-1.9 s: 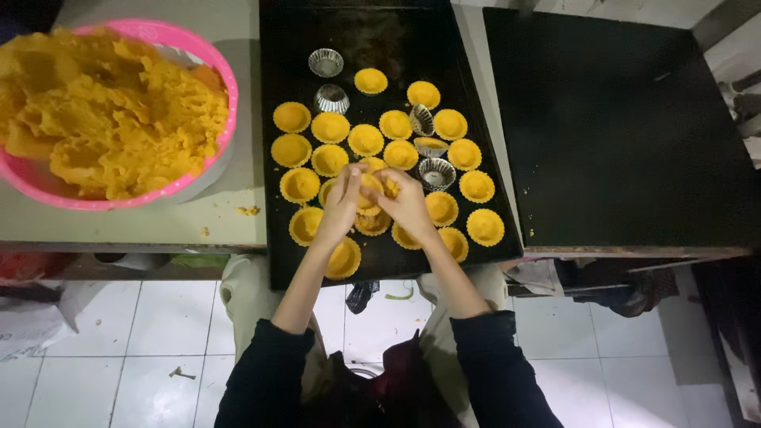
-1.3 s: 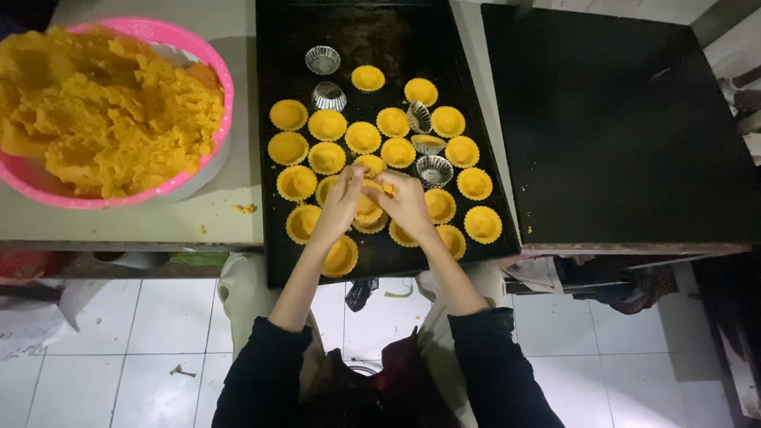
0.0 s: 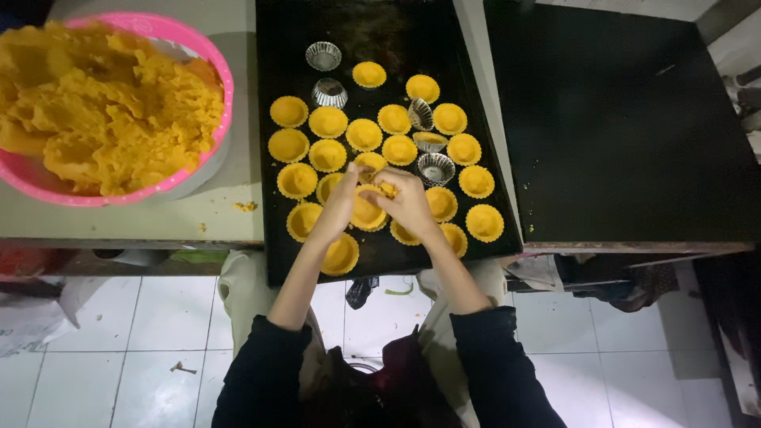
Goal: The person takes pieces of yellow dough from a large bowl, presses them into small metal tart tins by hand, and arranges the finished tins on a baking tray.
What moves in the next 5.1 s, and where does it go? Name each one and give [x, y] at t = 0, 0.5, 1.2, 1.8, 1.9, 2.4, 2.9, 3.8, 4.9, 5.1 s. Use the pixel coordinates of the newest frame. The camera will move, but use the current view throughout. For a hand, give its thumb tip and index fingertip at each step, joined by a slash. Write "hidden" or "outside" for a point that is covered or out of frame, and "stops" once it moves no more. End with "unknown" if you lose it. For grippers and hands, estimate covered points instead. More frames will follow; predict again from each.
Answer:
dough-lined fluted tart tin: [367, 206] [367, 204] [369, 203] [369, 203] [370, 205] [371, 200] [362, 194] [373, 221] [377, 235] [382, 223]
left hand: [358, 156]/[368, 163] [355, 150]/[361, 161] [360, 158]/[367, 167] [357, 152]/[367, 166] [360, 156]/[372, 169] [364, 161]/[365, 173] [353, 153]/[355, 175] [365, 163]/[368, 183] [380, 176]/[384, 196] [383, 163]/[386, 192]
right hand: [365, 199]/[374, 198] [367, 194]/[377, 195] [368, 194]/[377, 194] [361, 203]/[371, 189] [370, 196]/[377, 193] [376, 190]/[377, 182] [377, 196]/[374, 183] [375, 208]/[375, 205] [370, 219]/[374, 209] [370, 202]/[376, 204]

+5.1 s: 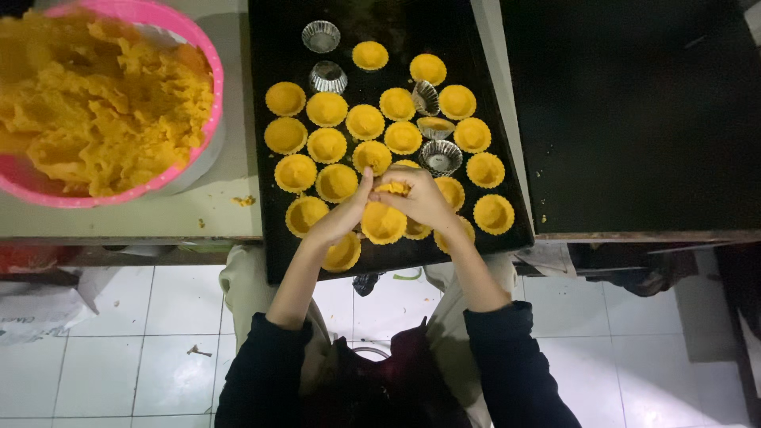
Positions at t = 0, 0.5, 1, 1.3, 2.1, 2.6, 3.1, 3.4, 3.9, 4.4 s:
dough-lined fluted tart tin: [383, 220] [377, 186] [367, 179] [370, 180] [363, 176] [357, 172] [351, 172] [349, 174] [356, 183] [366, 196]
small scrap of yellow dough: [394, 188] [419, 173] [410, 175] [409, 177] [397, 182] [386, 188] [389, 187] [390, 187] [392, 186] [401, 181]
left hand: [381, 159]/[387, 185] [364, 165]/[373, 172] [339, 157]/[362, 161] [338, 159]/[360, 159] [342, 163]/[344, 162] [330, 166]/[338, 151] [320, 160]/[345, 154] [316, 159]/[342, 157] [330, 163]/[351, 166] [350, 167]/[364, 183]
right hand: [370, 198]/[376, 200] [403, 163]/[397, 154] [396, 165]/[393, 165] [405, 157]/[394, 166] [373, 182]/[381, 192] [360, 190]/[377, 205] [378, 180]/[377, 210] [388, 177]/[376, 181] [367, 199]/[375, 176] [379, 188]/[378, 177]

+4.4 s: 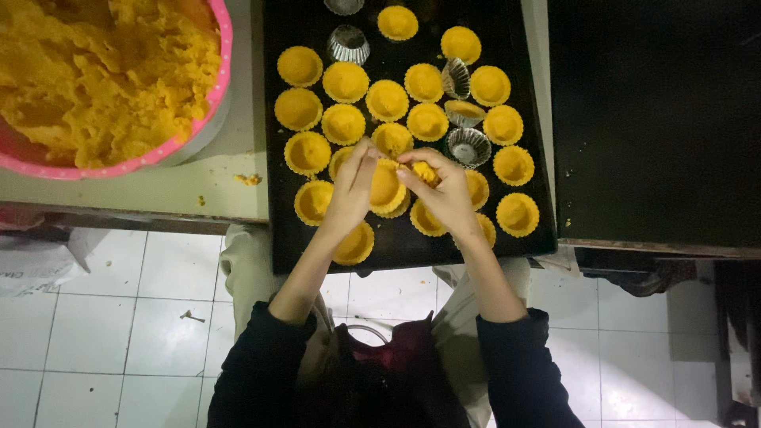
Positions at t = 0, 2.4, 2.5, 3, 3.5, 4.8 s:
dough-lined fluted tart tin: [383, 185] [396, 236] stops
fluted metal tart tin: [467, 147] [467, 147] [467, 147] [467, 147] [467, 147] [345, 207]
small scrap of yellow dough: [423, 172] hidden hidden [431, 304] [490, 180] [377, 209]
left hand: [368, 151]/[381, 171] [416, 204]/[428, 212] [418, 206]/[432, 218] [392, 176]/[411, 165] [375, 165]/[394, 170] [311, 209]/[345, 198]
right hand: [398, 177]/[397, 165] outside outside [440, 288]/[425, 272] [481, 148]/[480, 152] [363, 224]/[352, 196]

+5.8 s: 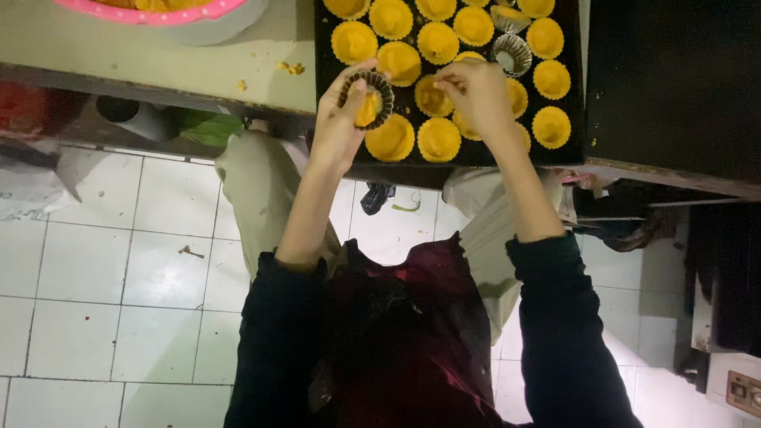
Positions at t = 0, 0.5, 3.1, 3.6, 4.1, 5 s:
fluted metal tart tin: [365, 100] [372, 97] [394, 117] [404, 123] stops
small scrap of yellow dough: [366, 108] [369, 103] [388, 120] stops
left hand: [361, 84]/[374, 71] [361, 82]/[376, 75] [392, 97]/[403, 82] [399, 103]/[411, 98] [393, 104]/[406, 103] [392, 124]/[395, 117]

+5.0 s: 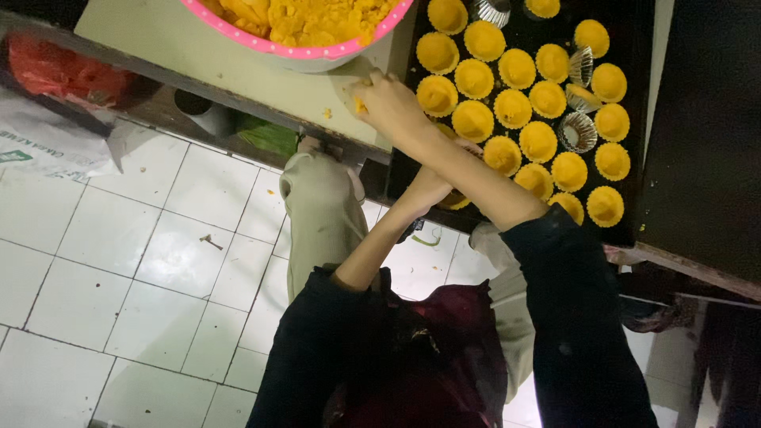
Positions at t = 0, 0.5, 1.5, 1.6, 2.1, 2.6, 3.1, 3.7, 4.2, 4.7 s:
fluted metal tart tin: [459, 167] [458, 165] [453, 160] [453, 160] [453, 157] [446, 158] [463, 123] [509, 121] [495, 128] [497, 131]
lump of yellow dough: [360, 106] [414, 97] [476, 162] [480, 160] [504, 121] hidden hidden hidden hidden hidden
left hand: [453, 171]/[458, 165] [453, 142]/[460, 134] [471, 149]/[469, 137] [467, 146]/[468, 138] [450, 137]/[459, 135] [456, 144]/[456, 143] [465, 107]/[475, 105] [517, 124]/[510, 104] [492, 124]/[484, 117] [488, 127]/[493, 112]
right hand: [361, 117]/[348, 92] [411, 98]/[395, 87] [467, 167]/[469, 149] [470, 169]/[473, 149] [502, 127]/[501, 102] unknown

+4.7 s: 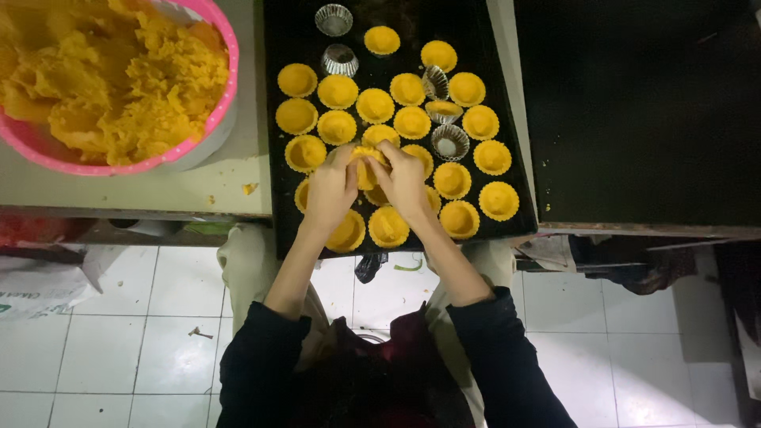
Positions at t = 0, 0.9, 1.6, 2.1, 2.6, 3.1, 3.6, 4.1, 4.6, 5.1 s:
left hand: [357, 166]/[357, 151] [357, 166]/[352, 151] [358, 167]/[363, 152] [353, 165]/[357, 140] [352, 167]/[354, 135] [354, 171]/[361, 138] [360, 176]/[359, 131] [359, 178]/[356, 132] [361, 181]/[359, 132] [370, 176]/[365, 157]
right hand: [370, 163]/[375, 161] [367, 160]/[375, 157] [373, 161]/[379, 161] [373, 158]/[381, 156] [369, 160]/[379, 158] [368, 166]/[380, 163] [372, 159]/[384, 161] [370, 158]/[390, 166] [371, 167]/[383, 162] [359, 190]/[367, 155]

